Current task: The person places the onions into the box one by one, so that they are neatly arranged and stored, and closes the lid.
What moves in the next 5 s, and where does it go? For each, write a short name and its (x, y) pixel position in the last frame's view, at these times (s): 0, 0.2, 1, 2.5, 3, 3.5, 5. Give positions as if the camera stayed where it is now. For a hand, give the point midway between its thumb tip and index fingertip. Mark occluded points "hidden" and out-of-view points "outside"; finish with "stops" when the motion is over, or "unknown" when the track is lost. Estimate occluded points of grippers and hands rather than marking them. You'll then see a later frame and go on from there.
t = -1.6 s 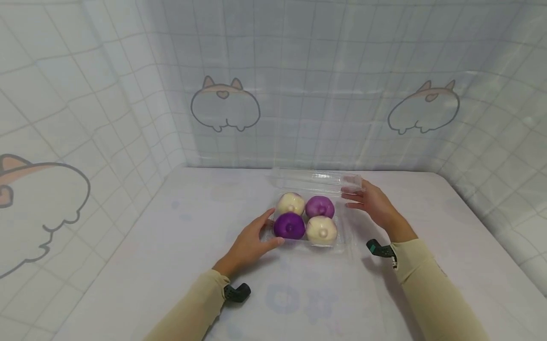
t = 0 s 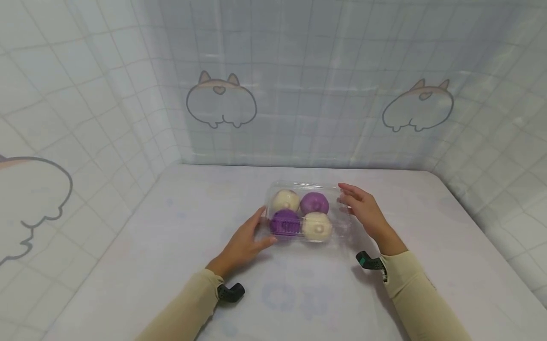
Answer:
right hand: (333, 191) (334, 192) (335, 190) (346, 223) (345, 223) stops

